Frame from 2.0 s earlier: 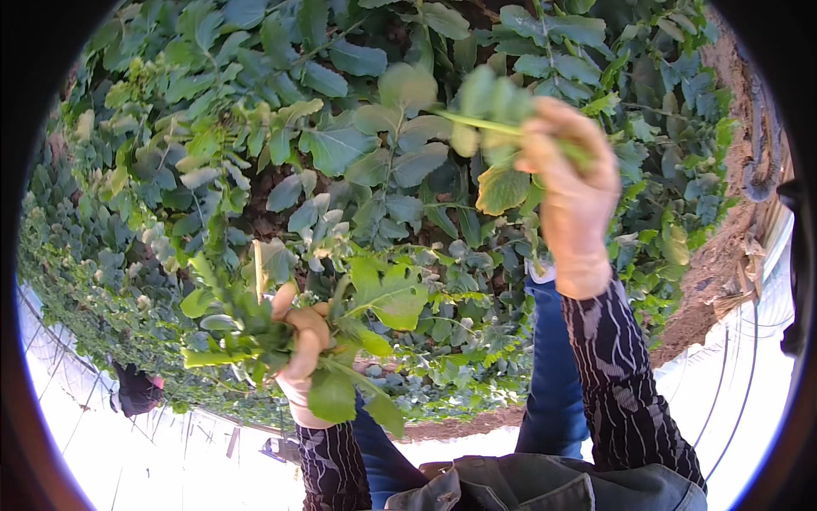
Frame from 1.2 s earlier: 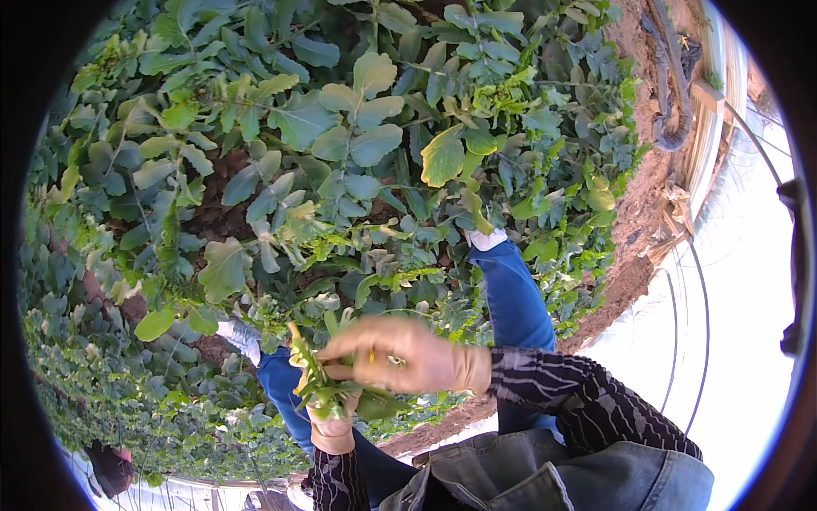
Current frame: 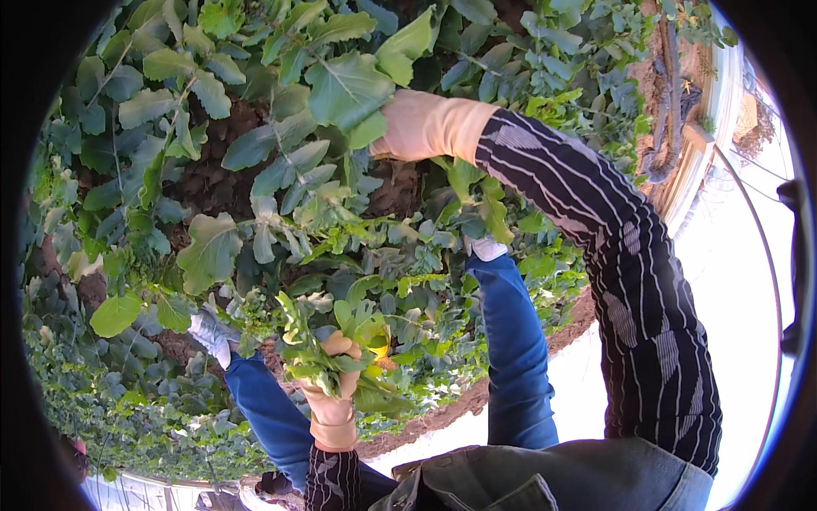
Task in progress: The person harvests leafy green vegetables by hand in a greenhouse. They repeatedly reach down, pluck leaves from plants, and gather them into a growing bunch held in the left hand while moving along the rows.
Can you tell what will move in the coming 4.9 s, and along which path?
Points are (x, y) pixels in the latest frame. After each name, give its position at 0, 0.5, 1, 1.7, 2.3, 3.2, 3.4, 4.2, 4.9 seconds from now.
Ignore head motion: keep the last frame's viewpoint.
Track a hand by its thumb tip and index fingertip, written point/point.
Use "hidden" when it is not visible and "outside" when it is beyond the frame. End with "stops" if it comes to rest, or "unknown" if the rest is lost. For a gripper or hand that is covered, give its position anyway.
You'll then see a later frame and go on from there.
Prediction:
large bunch of leafy greens: (332, 351) (351, 363) (342, 353) (339, 345) (342, 346) (337, 349) (337, 349) (341, 347) (381, 370)
left hand: (358, 362)/(342, 345) (361, 371)/(358, 330) (319, 358)/(339, 335) (371, 362)/(347, 331) (370, 361)/(350, 332) (321, 350)/(331, 328) (349, 358)/(344, 335) (365, 364)/(345, 335) (400, 379)/(386, 329)
right hand: (392, 152)/(385, 150) (394, 325)/(419, 321) (513, 215)/(505, 201) (502, 177)/(504, 162) (511, 157)/(508, 149) (521, 149)/(516, 135) (525, 158)/(520, 145) (522, 164)/(522, 156) (494, 314)/(492, 320)

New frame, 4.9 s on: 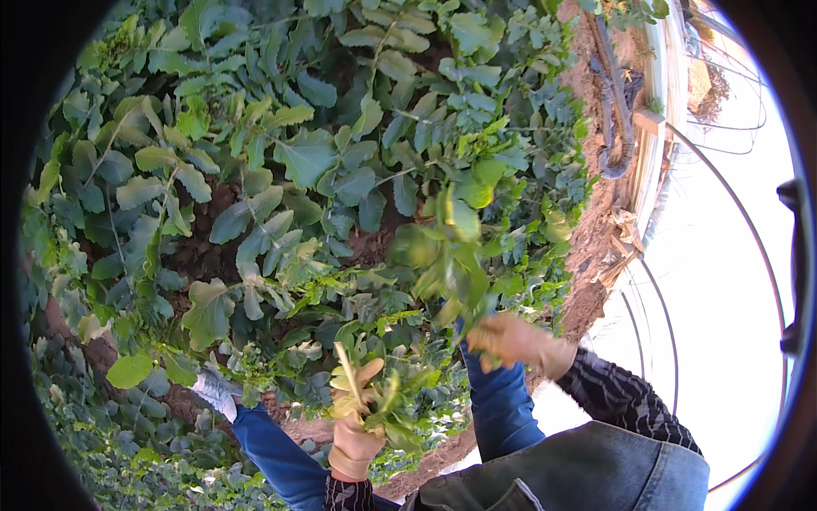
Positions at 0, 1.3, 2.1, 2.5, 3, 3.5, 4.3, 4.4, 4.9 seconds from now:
large bunch of leafy greens: (373, 402) (346, 389) (347, 387) (346, 383) (346, 384) (346, 381) (344, 386) stops
left hand: (390, 407)/(372, 366) (364, 401)/(356, 369) (347, 396)/(348, 369) (329, 397)/(339, 367) (333, 397)/(341, 370) (323, 394)/(338, 370) (319, 393)/(340, 366) (319, 393)/(340, 365) (314, 398)/(337, 365)
right hand: (467, 336)/(468, 342) (444, 161)/(446, 158) (460, 200)/(450, 190) (443, 197)/(443, 187) (506, 173)/(500, 167) (480, 202)/(470, 197) (507, 196)/(505, 186) (510, 199)/(512, 194) (503, 174)/(498, 167)

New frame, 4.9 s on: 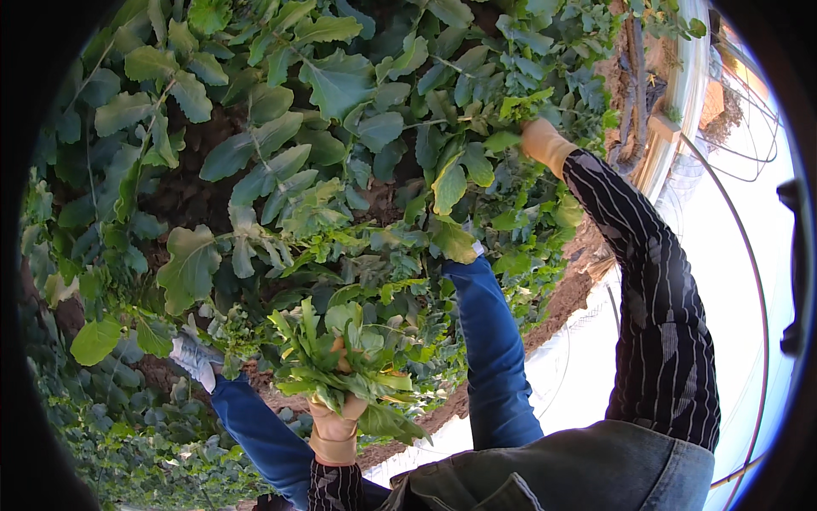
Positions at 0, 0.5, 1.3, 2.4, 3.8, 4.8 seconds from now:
right hand: (524, 149)/(519, 141) (525, 152)/(524, 151) (527, 170)/(515, 145) (519, 163)/(519, 163) (510, 167)/(510, 151) (509, 164)/(515, 165)

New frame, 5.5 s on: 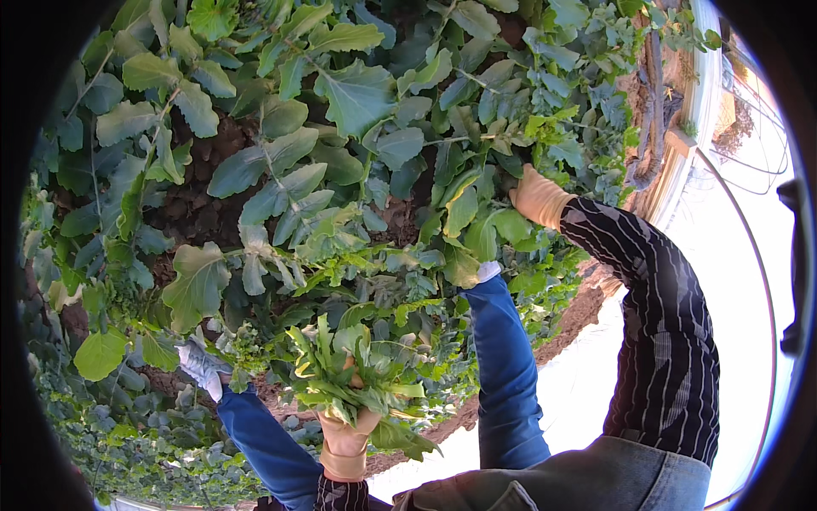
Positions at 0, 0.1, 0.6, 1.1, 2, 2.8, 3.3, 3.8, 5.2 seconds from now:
large bunch of leafy greens: (350, 377) (350, 377) (351, 375) (353, 373) (353, 373) (355, 388) (352, 445) (324, 418) (343, 385)
left hand: (320, 381)/(334, 358) (320, 382)/(335, 358) (322, 382)/(335, 354) (324, 384)/(337, 355) (324, 381)/(338, 357) (345, 395)/(345, 354) (359, 458)/(370, 415) (351, 432)/(323, 410) (376, 412)/(347, 377)
right hand: (519, 198)/(523, 192) (520, 201)/(522, 194) (525, 188)/(523, 181) (536, 182)/(512, 168) (539, 189)/(521, 173) (493, 337)/(499, 333) (447, 436)/(437, 427) (539, 162)/(522, 144) (533, 177)/(523, 162)

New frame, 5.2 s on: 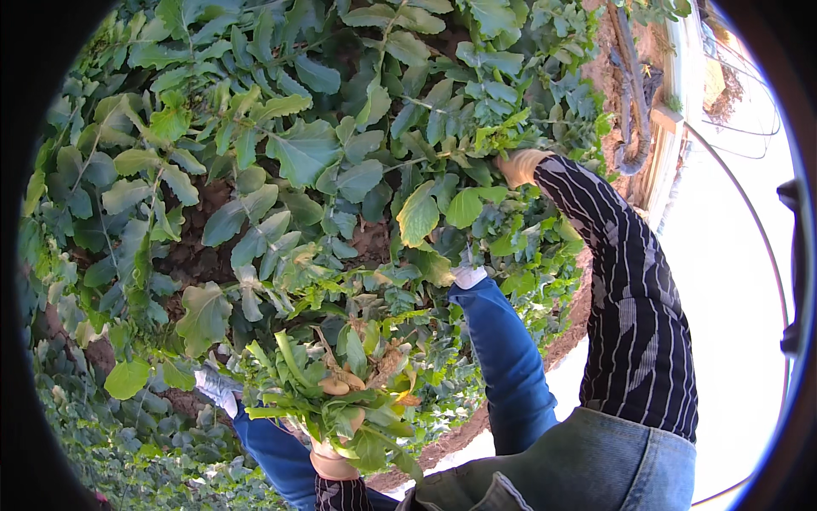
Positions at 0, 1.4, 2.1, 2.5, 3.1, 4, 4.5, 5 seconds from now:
large bunch of leafy greens: (334, 393) (306, 475) outside (571, 296) hidden hidden hidden hidden
left hand: (365, 416)/(338, 386) outside/(299, 455) outside/(341, 495) (508, 478)/(480, 439) outside/(425, 507) (218, 398)/(206, 367) (210, 397)/(195, 356) (183, 396)/(161, 346)
right hand: (510, 179)/(501, 166) (425, 480)/(420, 471) outside (640, 302)/(643, 257) (662, 224)/(655, 179) (288, 73)/(298, 67) (293, 102)/(302, 103) (306, 6)/(307, 12)

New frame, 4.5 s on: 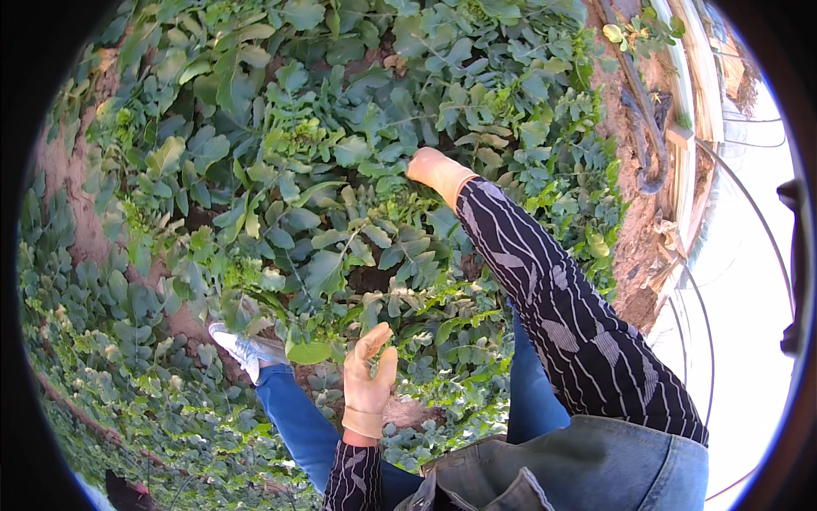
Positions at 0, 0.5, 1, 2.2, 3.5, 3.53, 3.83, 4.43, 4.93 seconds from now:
small bunch of dried and green leaves: hidden (455, 125) (298, 351) (298, 344) (290, 345) (291, 345) (313, 319) (323, 322) (325, 321)
left hand: (388, 352)/(382, 328) (376, 350)/(361, 323) (309, 348)/(313, 329) (311, 349)/(318, 330) (303, 347)/(310, 328) (302, 347)/(310, 328) (312, 342)/(323, 318) (340, 327)/(348, 313) (335, 319)/(354, 307)
right hand: (410, 177)/(413, 175) (441, 144)/(441, 147) (381, 280)/(377, 276) (376, 231)/(370, 222) (337, 157)/(341, 154) (337, 158)/(339, 158) (335, 348)/(319, 339) (438, 233)/(430, 223) (453, 229)/(455, 218)

